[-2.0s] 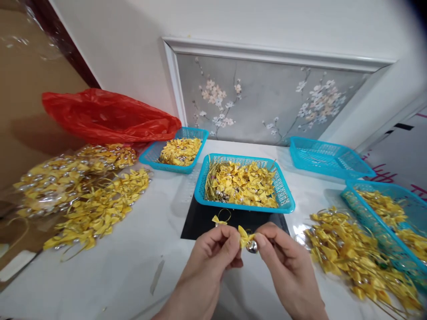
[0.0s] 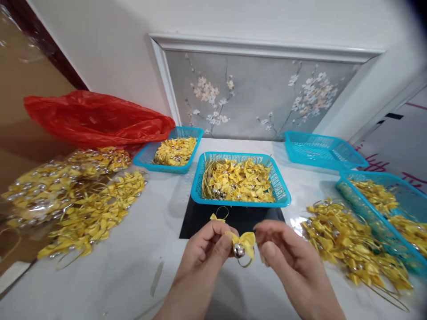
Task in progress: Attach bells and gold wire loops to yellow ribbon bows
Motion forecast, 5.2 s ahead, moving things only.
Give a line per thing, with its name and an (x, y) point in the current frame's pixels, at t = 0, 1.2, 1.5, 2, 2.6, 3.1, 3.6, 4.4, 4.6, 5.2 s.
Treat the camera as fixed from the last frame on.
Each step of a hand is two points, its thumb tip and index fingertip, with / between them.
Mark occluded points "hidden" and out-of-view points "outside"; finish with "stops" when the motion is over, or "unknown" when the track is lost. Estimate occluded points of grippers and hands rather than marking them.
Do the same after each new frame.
yellow ribbon bow with bell and gold loop: (242, 244) (237, 238) (236, 235) (237, 235) (241, 237) (247, 222) (235, 235) (241, 261) (239, 253) (242, 248)
left hand: (233, 230)/(237, 244) (232, 224)/(233, 236) (234, 226)/(232, 238) (236, 227)/(230, 242) (220, 215)/(234, 227) (229, 224)/(239, 230) (232, 232)/(241, 230) (247, 241)/(263, 256) (243, 235)/(255, 251) (239, 236)/(246, 241)
right hand: (262, 243)/(254, 239) (244, 225)/(253, 252) (244, 233)/(240, 229) (248, 236)/(247, 219) (248, 224)/(251, 241) (259, 217)/(256, 230) (253, 253)/(243, 248) (246, 239)/(251, 252) (250, 237)/(255, 251) (261, 259)/(253, 258)

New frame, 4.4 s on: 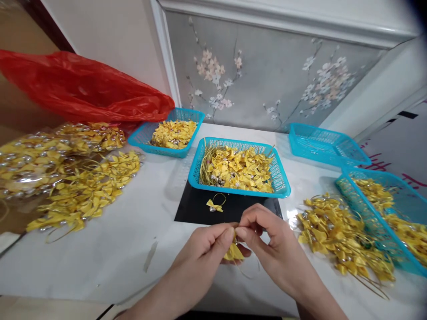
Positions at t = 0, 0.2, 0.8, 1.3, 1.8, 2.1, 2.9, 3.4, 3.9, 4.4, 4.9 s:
yellow ribbon bow with bell and gold loop: (234, 247) (232, 240) (235, 234) (236, 237) (237, 241) (240, 245) (241, 234) (240, 240) (239, 238) (239, 242) (233, 240)
left hand: (242, 228)/(256, 243) (238, 222)/(249, 238) (233, 223)/(240, 228) (232, 226)/(240, 230) (236, 227)/(242, 243) (238, 230)/(242, 251) (233, 239)/(238, 228) (235, 244)/(246, 241) (231, 242)/(242, 239) (230, 245)/(242, 248) (231, 240)/(235, 242)
right hand: (240, 226)/(244, 239) (245, 225)/(249, 238) (255, 246)/(247, 245) (251, 239)/(247, 246) (256, 240)/(248, 245) (258, 243)/(253, 250) (263, 245)/(256, 242) (255, 241)/(242, 244) (255, 244)/(245, 244) (256, 239)/(246, 241) (257, 244)/(249, 229)

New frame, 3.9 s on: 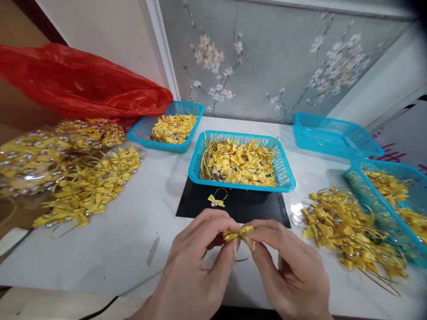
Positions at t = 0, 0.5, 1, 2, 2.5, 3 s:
left hand: (231, 238)/(243, 235) (230, 241)/(243, 245) (231, 237)/(235, 239) (236, 238)/(239, 238) (236, 237)/(238, 232) (229, 226)/(232, 219)
right hand: (257, 241)/(245, 242) (257, 235)/(246, 238) (258, 241)/(250, 225) (255, 247)/(237, 251) (254, 235)/(246, 224) (252, 222)/(250, 232)

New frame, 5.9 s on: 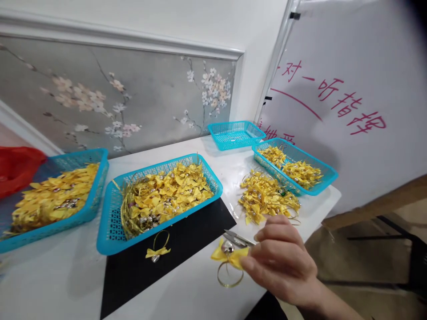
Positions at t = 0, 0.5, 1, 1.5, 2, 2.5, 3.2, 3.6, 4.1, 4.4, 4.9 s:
yellow ribbon bow with bell and gold loop: (229, 255) (248, 243) (205, 249) (206, 248) hidden hidden hidden hidden hidden hidden hidden
yellow ribbon bow with bell and gold loop: hidden hidden hidden hidden hidden hidden (135, 263) (144, 275) (152, 276) (170, 271) (179, 254)
right hand: (247, 254)/(244, 268) (270, 240)/(263, 254) (218, 238)/(216, 239) (214, 243)/(210, 248) (276, 178)/(275, 179) (204, 195)/(194, 195) (153, 243)/(142, 261) (157, 248)/(140, 268) (184, 250)/(162, 269) (181, 247)/(178, 245) (184, 244)/(188, 249)

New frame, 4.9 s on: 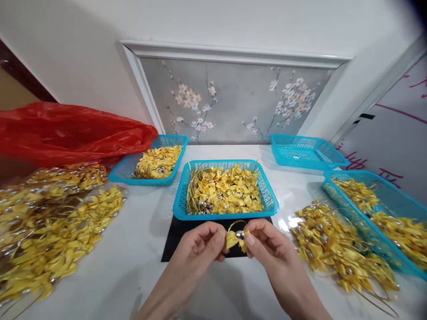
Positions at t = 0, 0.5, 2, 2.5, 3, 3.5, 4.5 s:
yellow ribbon bow with bell and gold loop: (238, 239) (238, 236) (232, 237) (230, 248) (232, 252) (230, 239) (215, 260)
left hand: (228, 229)/(230, 243) (240, 237)/(239, 244) (241, 236)/(238, 248) (235, 234)/(234, 241) (232, 240)/(233, 241) (227, 235)/(225, 242) (209, 250)/(210, 273)
right hand: (245, 234)/(244, 240) (242, 237)/(237, 239) (240, 228)/(239, 243) (230, 230)/(232, 244) (231, 231)/(233, 247) (240, 237)/(239, 242) (224, 244)/(221, 244)

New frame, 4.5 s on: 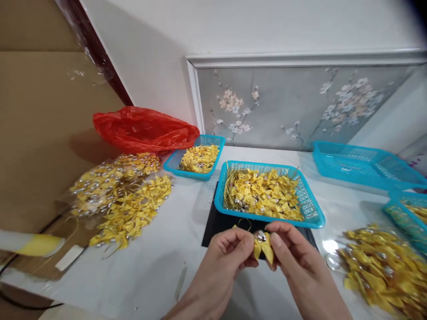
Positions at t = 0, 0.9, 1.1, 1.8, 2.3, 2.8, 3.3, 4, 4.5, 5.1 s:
yellow ribbon bow with bell and gold loop: (262, 245) (264, 248) (263, 247) (273, 260) (269, 253) (268, 252) (270, 258) (269, 256) (268, 257) (181, 212)
left hand: (259, 235)/(259, 255) (261, 241)/(264, 260) (257, 239)/(260, 253) (254, 253)/(272, 261) (252, 263)/(264, 266) (249, 277)/(263, 265) (257, 272)/(274, 274) (253, 266)/(272, 278) (242, 259)/(261, 270) (171, 223)/(179, 221)
right hand: (271, 234)/(264, 234) (282, 258)/(265, 265) (286, 258)/(274, 263) (279, 235)/(270, 224) (287, 242)/(283, 228) (286, 263)/(284, 255) (293, 256)/(274, 261) (289, 256)/(275, 268) (287, 254)/(281, 244) unknown

